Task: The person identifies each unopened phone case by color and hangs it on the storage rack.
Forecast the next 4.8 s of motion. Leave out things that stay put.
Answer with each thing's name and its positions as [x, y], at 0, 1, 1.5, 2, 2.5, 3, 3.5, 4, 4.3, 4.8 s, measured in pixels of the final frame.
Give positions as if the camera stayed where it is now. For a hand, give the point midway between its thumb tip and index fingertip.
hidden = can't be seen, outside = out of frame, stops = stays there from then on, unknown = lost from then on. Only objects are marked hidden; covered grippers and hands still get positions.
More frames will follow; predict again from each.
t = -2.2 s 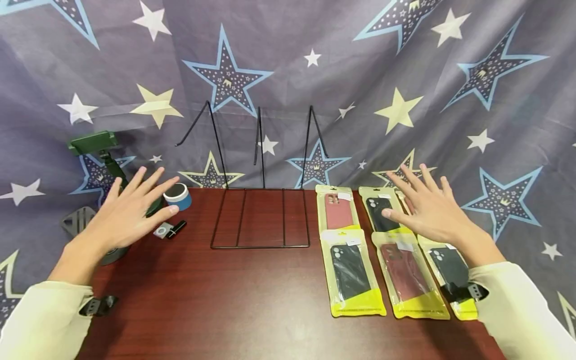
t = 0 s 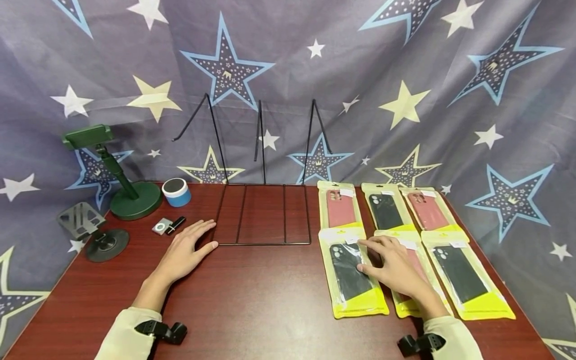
black phone case in yellow pouch: [353, 272] [354, 271] [354, 269] [352, 269] [344, 258] [335, 242] [315, 228] [288, 220] [272, 217] [260, 209]
right hand: [350, 253] [352, 250] [350, 246] [349, 247] [346, 241] [340, 229] [322, 220] [297, 212] [282, 207] [268, 196]

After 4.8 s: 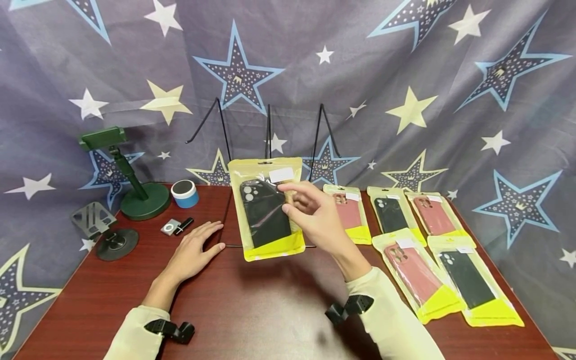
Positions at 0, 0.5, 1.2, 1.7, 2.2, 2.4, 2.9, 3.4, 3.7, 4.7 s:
black phone case in yellow pouch: [269, 210] [269, 191] [270, 156] [271, 147] [272, 144] stops
right hand: [277, 198] [275, 178] [275, 146] [275, 137] [282, 142] [289, 149] [324, 189] [375, 221] [400, 237] [404, 249]

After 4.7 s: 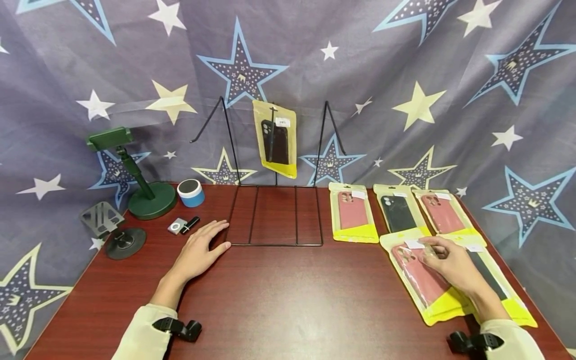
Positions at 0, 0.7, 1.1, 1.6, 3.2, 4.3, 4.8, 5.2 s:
pink phone case in yellow pouch: [423, 276] [420, 276] [417, 272] [412, 250] [359, 207] [335, 177] [328, 157] [325, 147]
right hand: [411, 247] [410, 249] [408, 243] [410, 227] [368, 188] [341, 157] [334, 140] [330, 131]

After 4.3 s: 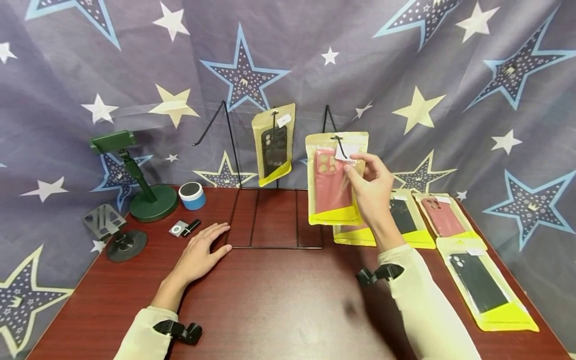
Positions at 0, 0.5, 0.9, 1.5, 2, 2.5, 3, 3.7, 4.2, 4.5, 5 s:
pink phone case in yellow pouch: [336, 180] [329, 160] [326, 150] [328, 145] stops
right hand: [342, 160] [334, 143] [330, 134] [332, 129] [343, 140] [370, 166] [394, 191] [440, 227] [469, 243] [471, 250] [467, 257]

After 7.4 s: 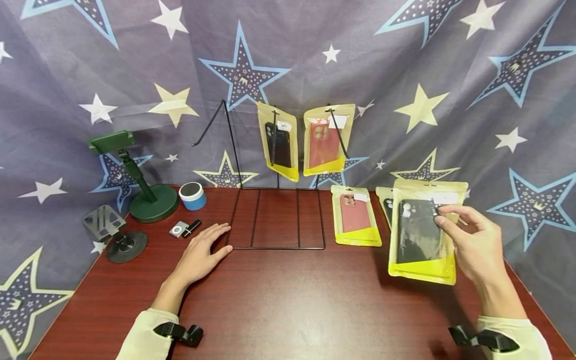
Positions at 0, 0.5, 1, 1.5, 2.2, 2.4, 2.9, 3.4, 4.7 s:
black phone case in yellow pouch: [425, 232] [392, 229] [349, 226] [313, 218] [280, 213] [276, 211] [273, 198] [276, 178] [276, 151]
right hand: [430, 214] [398, 212] [354, 209] [320, 200] [286, 195] [281, 193] [278, 180] [279, 164] [279, 144]

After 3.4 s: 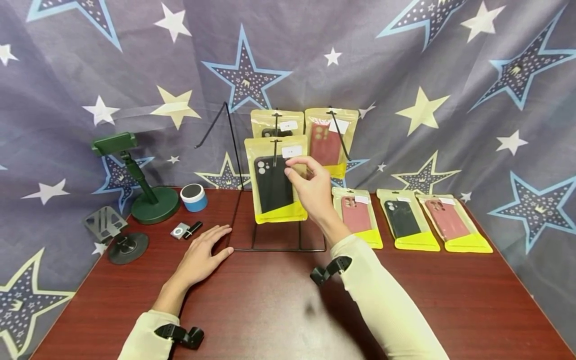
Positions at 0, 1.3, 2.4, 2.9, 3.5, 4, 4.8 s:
black phone case in yellow pouch: [277, 180] [278, 152] stops
right hand: [280, 165] [281, 146] [339, 179] [363, 198] [356, 207] [354, 210] [356, 206]

